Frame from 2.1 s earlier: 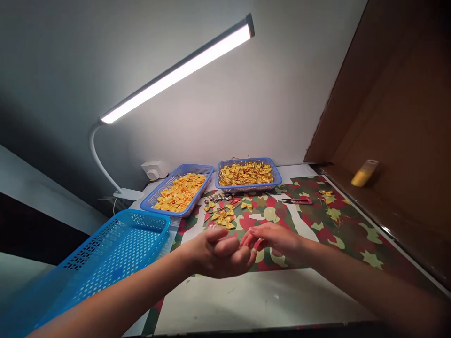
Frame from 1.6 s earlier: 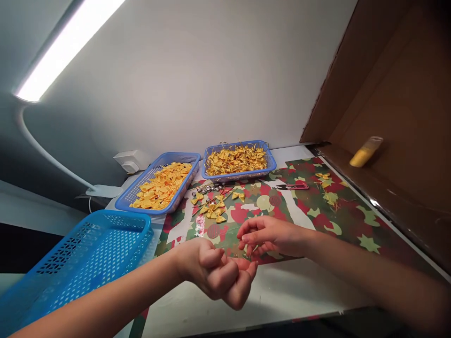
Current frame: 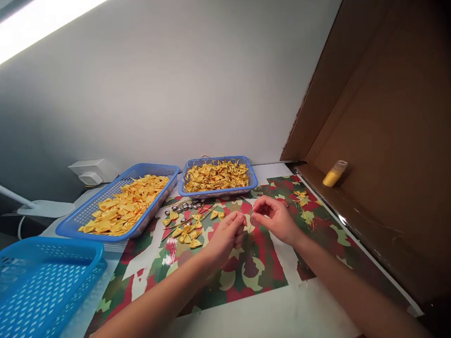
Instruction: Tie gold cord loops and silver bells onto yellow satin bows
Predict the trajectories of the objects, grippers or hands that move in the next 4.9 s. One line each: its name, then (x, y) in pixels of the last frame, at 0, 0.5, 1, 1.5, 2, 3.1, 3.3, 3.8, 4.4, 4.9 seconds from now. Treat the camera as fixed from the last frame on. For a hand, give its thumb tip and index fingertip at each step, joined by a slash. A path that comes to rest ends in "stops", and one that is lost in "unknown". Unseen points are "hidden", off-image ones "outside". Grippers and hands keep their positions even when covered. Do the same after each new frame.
thin gold thread: (247, 218) (247, 215) (247, 213) (243, 222) (247, 227) (246, 230) (247, 230) (247, 231) (247, 233) (248, 235)
left hand: (246, 212)/(242, 225) (232, 216)/(233, 230) (237, 217)/(242, 230) (243, 224)/(249, 232) (247, 228)/(251, 239) (245, 229)/(245, 241) (248, 230)/(248, 238) (242, 225)/(243, 239) stops
right hand: (252, 213)/(256, 212) (252, 222)/(255, 226) (251, 209)/(253, 219) (241, 213)/(242, 222) (254, 222)/(246, 225) (249, 231)/(245, 230) (249, 233)/(245, 231) (252, 229)/(251, 233) (251, 234)/(253, 245) (252, 234)/(254, 247)

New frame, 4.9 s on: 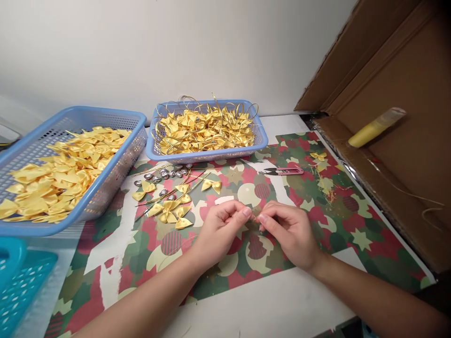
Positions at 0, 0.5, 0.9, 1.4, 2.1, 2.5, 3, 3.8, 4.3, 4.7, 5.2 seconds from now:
left hand: (251, 206)/(248, 223) (253, 208)/(247, 224) (256, 209)/(246, 225) (255, 209)/(246, 225) (258, 215)/(257, 221) (260, 218)/(255, 224) (260, 217)/(258, 233) (259, 217)/(253, 232) (252, 209)/(248, 224) stops

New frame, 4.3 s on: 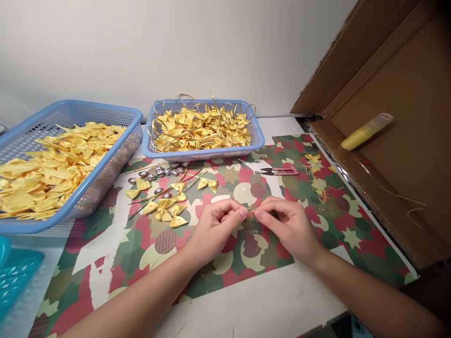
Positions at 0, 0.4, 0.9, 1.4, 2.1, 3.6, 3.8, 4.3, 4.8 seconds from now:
left hand: (248, 207)/(243, 223) (249, 206)/(243, 223) (248, 207)/(242, 223) (248, 207)/(242, 223) (247, 206)/(242, 221) (247, 207)/(242, 222) (248, 207)/(242, 223) (250, 210)/(243, 225) (252, 216)/(246, 221)

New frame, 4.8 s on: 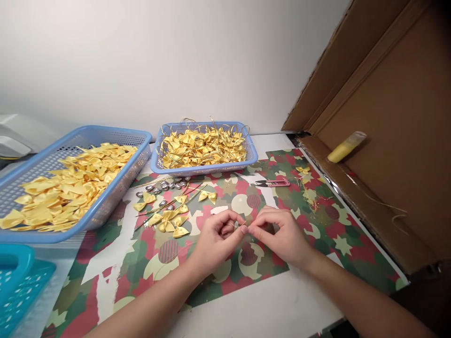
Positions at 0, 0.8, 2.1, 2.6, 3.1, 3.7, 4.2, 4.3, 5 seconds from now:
thin gold thread: (247, 229) (239, 208) (319, 93) (309, 64) hidden hidden hidden hidden (307, 95)
left hand: (248, 224)/(243, 229) (222, 195)/(219, 205) (217, 210)/(210, 220) (218, 205)/(214, 209) (207, 199)/(207, 182) (236, 225)/(230, 198) (238, 233)/(233, 226) (242, 241)/(233, 232) (227, 232)/(219, 242)
right hand: (248, 226)/(252, 237) (254, 213)/(256, 224) (396, 41)/(387, 59) unknown

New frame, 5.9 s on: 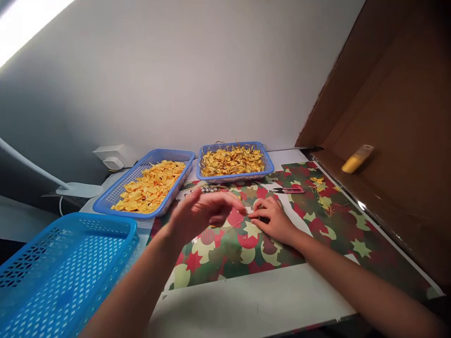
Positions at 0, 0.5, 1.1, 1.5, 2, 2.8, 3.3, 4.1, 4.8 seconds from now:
thin gold thread: (247, 215) (261, 224) (257, 231) (253, 226) (252, 231) (257, 228) (261, 219) (266, 213) (262, 220)
left hand: (207, 186)/(236, 217) (243, 205)/(256, 233) (250, 229)/(251, 242) (240, 222)/(244, 237) (243, 223)/(244, 243) (253, 219)/(259, 217) (256, 208)/(261, 214) (260, 219)/(265, 244) (258, 215)/(261, 230)
right hand: (252, 221)/(249, 220) (263, 219)/(259, 205) (264, 219)/(269, 235) (268, 205)/(264, 208) (260, 219)/(258, 227) (268, 220)/(266, 227) (268, 218)/(267, 224) (276, 205)/(274, 210) (271, 214)/(268, 221)

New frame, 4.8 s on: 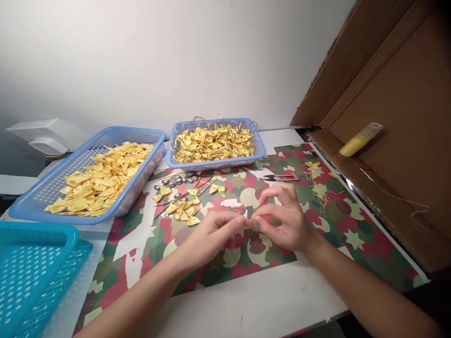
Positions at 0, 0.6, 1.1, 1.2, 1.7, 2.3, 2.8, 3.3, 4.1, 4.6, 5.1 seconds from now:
thin gold thread: (249, 221) (253, 217) (250, 214) (250, 217) (248, 218) (247, 218) (247, 219) (246, 218) (246, 229) stops
left hand: (243, 215)/(247, 232) (238, 216)/(243, 198) (243, 207)/(248, 213) (248, 216)/(251, 220) (249, 223)/(248, 230) (247, 217)/(245, 225) (244, 216)/(243, 228) (243, 224)/(240, 237) (241, 233)/(234, 238) (242, 229)/(236, 235) (247, 228)/(239, 239)
right hand: (260, 213)/(256, 222) (270, 212)/(263, 218) (261, 217)/(258, 225) (259, 218)/(256, 225) (254, 217)/(251, 217) (247, 219)/(252, 222) (250, 218)/(253, 224) (250, 219)/(252, 225) (248, 219)/(253, 230) (250, 219)/(251, 226) (248, 225)/(251, 229)

